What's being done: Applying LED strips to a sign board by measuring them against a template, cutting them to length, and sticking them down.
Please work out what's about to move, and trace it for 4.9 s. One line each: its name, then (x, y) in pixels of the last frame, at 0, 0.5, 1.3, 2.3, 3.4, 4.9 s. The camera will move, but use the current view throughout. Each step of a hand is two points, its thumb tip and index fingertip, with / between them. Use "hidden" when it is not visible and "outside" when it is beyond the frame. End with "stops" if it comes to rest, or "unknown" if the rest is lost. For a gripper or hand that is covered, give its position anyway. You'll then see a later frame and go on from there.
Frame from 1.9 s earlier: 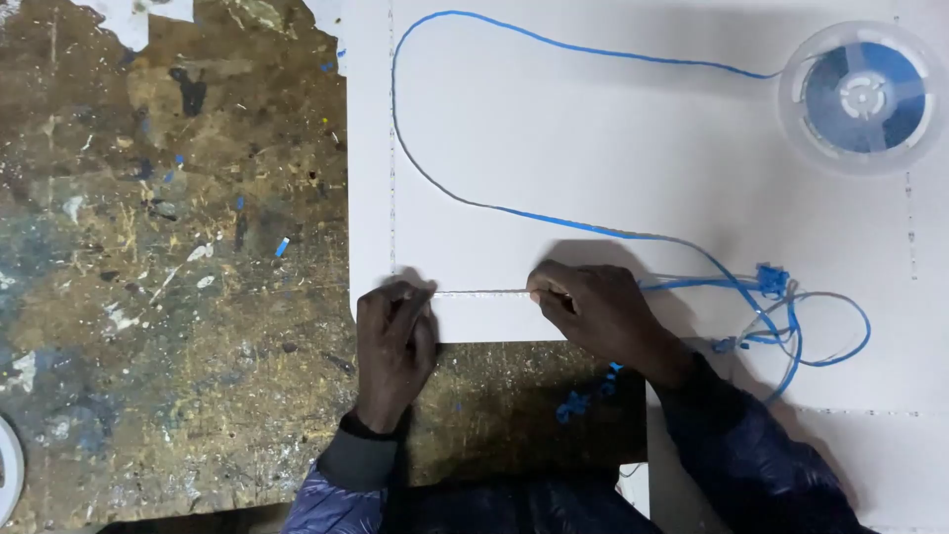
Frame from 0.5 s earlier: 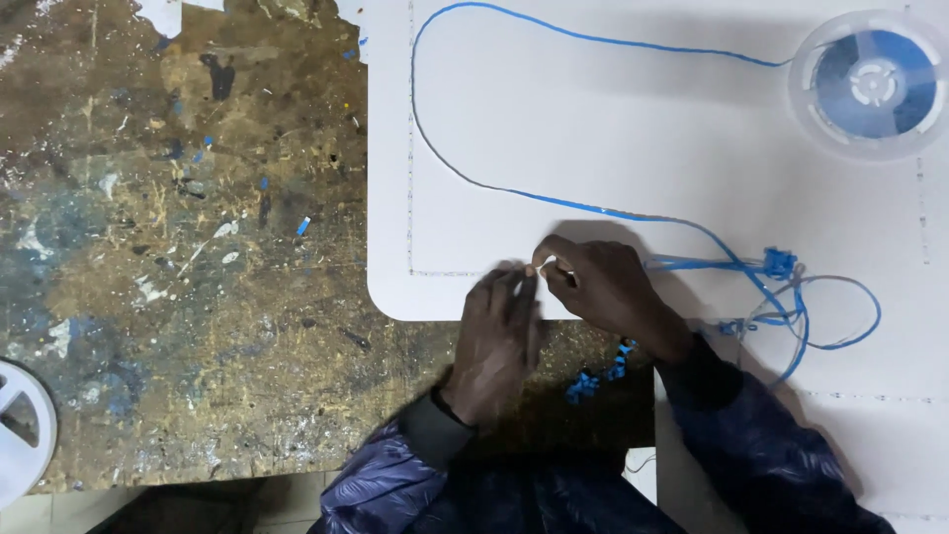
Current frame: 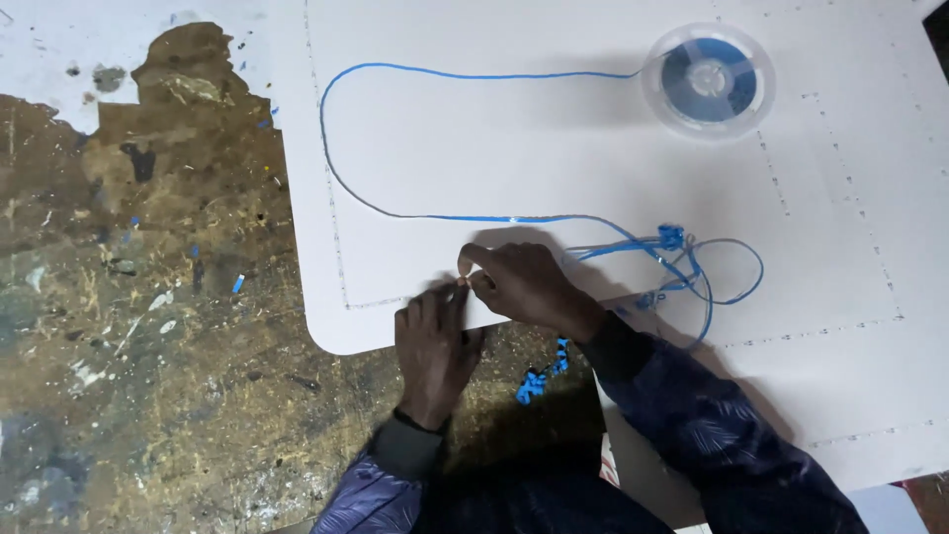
white sign board with rounded corners: (541, 148) (474, 168) (474, 146) (481, 135) (487, 122) (446, 128)
loose length of LED strip: (430, 217) (357, 215) (371, 208) (372, 204) (371, 205) (379, 188)
left hand: (479, 332)/(468, 289) (363, 325)/(361, 285) (378, 332)/(344, 281) (381, 333)/(348, 274) (501, 339)/(486, 284) (380, 313)/(369, 258)
right hand: (481, 277)/(456, 248) (481, 293)/(477, 293) (510, 279)/(535, 304) (507, 288)/(537, 303) (500, 286)/(525, 301) (466, 292)/(461, 282)

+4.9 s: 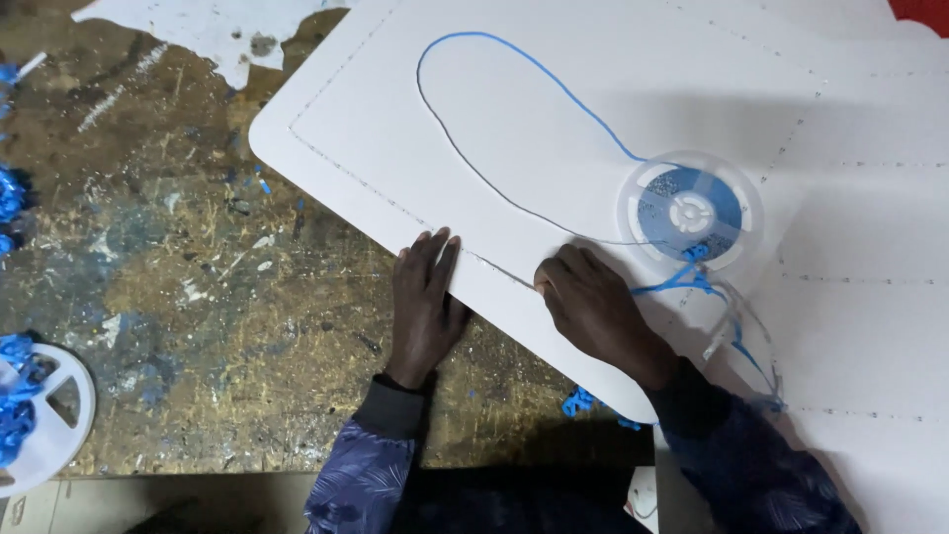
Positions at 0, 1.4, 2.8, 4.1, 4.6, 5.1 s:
white sign board with rounded corners: (556, 133) (554, 162) (529, 179) (519, 165) (519, 165) (549, 190)
loose length of LED strip: (482, 178) (519, 206) (498, 234) (487, 222) (482, 220) (518, 210)
curled tangle of blue backing tape: (580, 400) (580, 400) (619, 408) (698, 369) (710, 384) (600, 408)
left hand: (454, 296)/(458, 241) (461, 299)/(459, 241) (483, 358)/(501, 309) (506, 379)/(552, 343) (534, 377)/(572, 355) (577, 369)/(621, 350)
right hand: (543, 292)/(539, 282) (592, 336)/(566, 316) (668, 385)/(659, 379) (586, 373)/(579, 368) (596, 381)/(587, 366) (679, 433)/(692, 371)

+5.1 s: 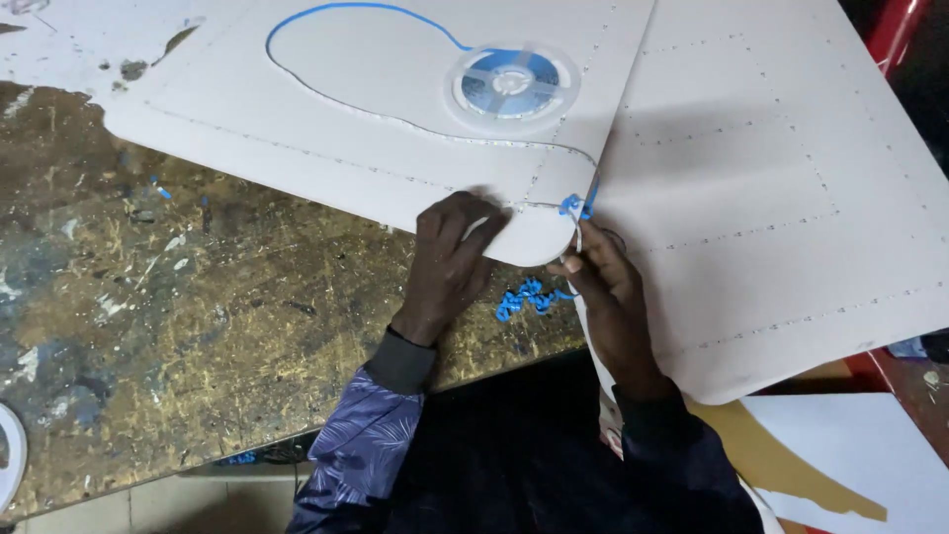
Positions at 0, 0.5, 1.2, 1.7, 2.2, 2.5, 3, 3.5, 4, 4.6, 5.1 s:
white sign board with rounded corners: (400, 82) (437, 57) (487, 33) (488, 17) (492, 19) (491, 10) (492, 5) (492, 5) (492, 5) (492, 5) (475, 14)
loose length of LED strip: (389, 119) (463, 54) stops
tin snips with black and orange handles: hidden hidden hidden hidden (451, 210) (466, 186) (463, 167) (436, 174) (439, 171) (429, 184) (575, 129)
left hand: (481, 247)/(509, 215) (469, 233)/(462, 201) (496, 198)/(492, 185) (507, 140)/(514, 142) (428, 169)/(439, 168) (384, 164)/(405, 159) (438, 231)/(419, 165) (424, 167)/(444, 186) (416, 130)/(449, 179) (391, 147)/(428, 174) (494, 174)/(509, 175)
right hand: (566, 258)/(571, 215) (642, 198)/(634, 153) (500, 274)/(479, 238) (479, 248)/(481, 237) (471, 231)/(452, 204) (474, 150)/(471, 147) (545, 127)/(533, 133) (469, 206)/(451, 155) (460, 196)/(456, 183) (433, 243)/(429, 193) (545, 182)/(538, 164)

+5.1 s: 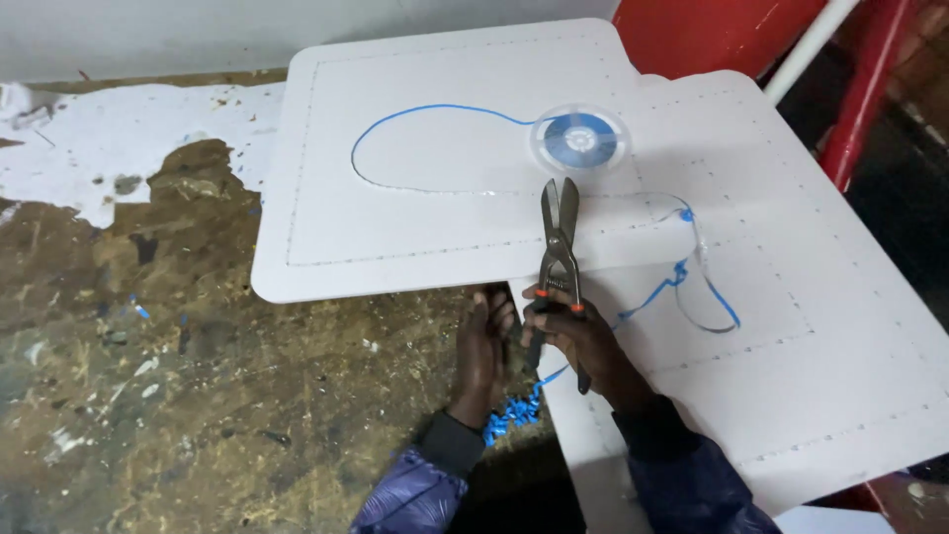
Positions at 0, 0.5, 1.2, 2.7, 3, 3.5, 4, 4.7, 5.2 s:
white sign board with rounded corners: (463, 148) (433, 170) (369, 213) stops
loose length of LED strip: (445, 191) (445, 191) (346, 293) (333, 282) stops
tin snips with black and orange handles: (559, 267) (551, 301) (481, 321) (457, 373) (470, 366) (469, 352) stops
left hand: (481, 295)/(495, 292) (382, 272)/(400, 288) (462, 403)/(464, 381) (403, 327)/(411, 344) (398, 336)/(410, 339) (408, 334)/(410, 321) stops
right hand: (532, 320)/(524, 295) (530, 360)/(521, 331) (475, 367)/(476, 364) (485, 410)/(483, 392) (506, 400)/(529, 404) (502, 390)/(530, 397) (495, 384)/(509, 384) (493, 386)/(506, 373) (492, 388)/(509, 381)

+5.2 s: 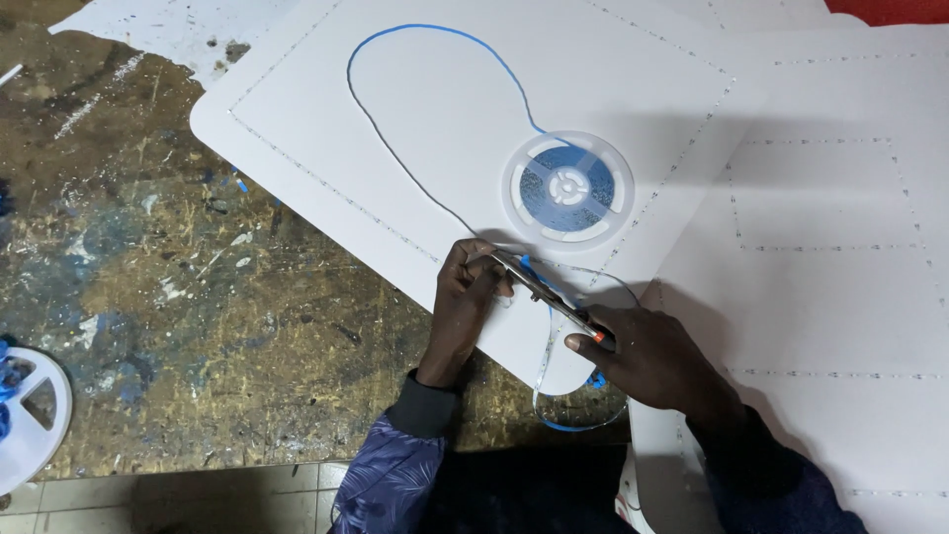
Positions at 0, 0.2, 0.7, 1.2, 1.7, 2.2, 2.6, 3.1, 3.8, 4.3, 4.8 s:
tin snips with black and orange handles: (550, 297) (549, 296) (550, 296) (546, 289) (604, 200) (618, 192) stops
left hand: (500, 267)/(494, 249) (500, 269)/(491, 244) (497, 266)/(484, 240) (496, 265)/(484, 239) (519, 278)/(522, 241) (501, 288)/(497, 245) (496, 295)/(511, 259) (539, 311)/(559, 273) (516, 325)/(526, 313) (525, 323)/(527, 321) (519, 327)/(525, 322)
right hand: (573, 341)/(588, 338) (574, 340)/(585, 333) (574, 341)/(589, 338) (564, 333)/(575, 316) (610, 248)/(636, 202) (497, 317)/(505, 272) (647, 249)/(652, 237) (551, 305)/(548, 298) (553, 352)/(564, 336) (564, 366)/(586, 301) (549, 367)/(553, 335)

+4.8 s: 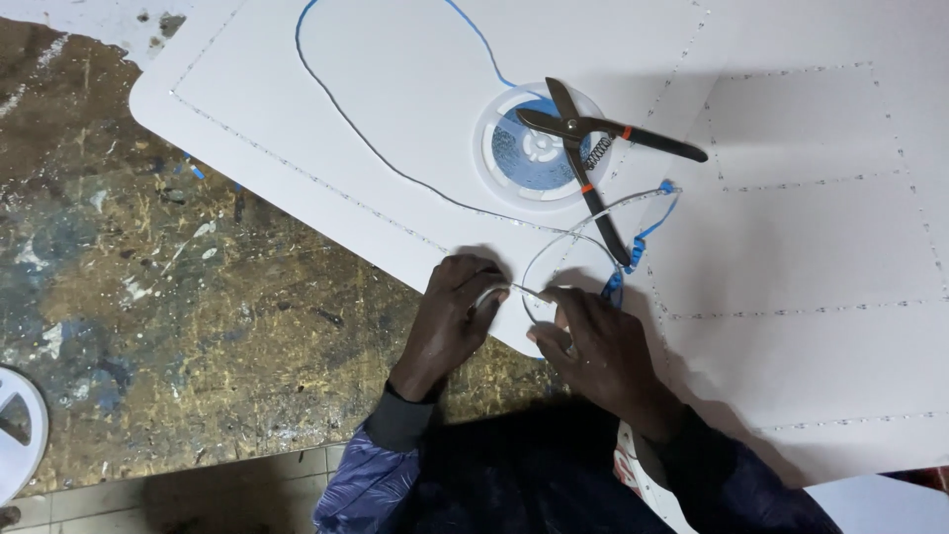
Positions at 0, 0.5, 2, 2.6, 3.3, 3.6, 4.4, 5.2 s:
white sign board with rounded corners: (437, 101) (437, 101) (437, 101) (395, 100) (395, 99) (399, 108) stops
clear reel of blue-backed LED strip: (540, 144) (540, 144) (540, 144) (540, 144) (475, 173) (481, 180) (500, 242) (444, 185)
loose length of LED strip: (397, 172) (406, 172) (329, 139) (329, 139) (329, 139) (331, 80) (139, 176) (271, 51)
tin snips with black and orange handles: (592, 144) (592, 144) (592, 144) (527, 177) (625, 172) (744, 175) stops
left hand: (503, 294)/(508, 289) (510, 293)/(513, 287) (578, 347)/(580, 280) (470, 385)/(485, 322) (466, 191)/(417, 146) (469, 200)/(416, 146) (488, 250)/(458, 162) (432, 209)/(412, 168)
right hand: (537, 332)/(538, 299) (627, 258)/(620, 249) (590, 252)/(585, 245) (512, 258)/(538, 178) (628, 226)/(647, 161) (718, 222)/(731, 175) (518, 181)/(491, 180) (663, 166)/(655, 168)

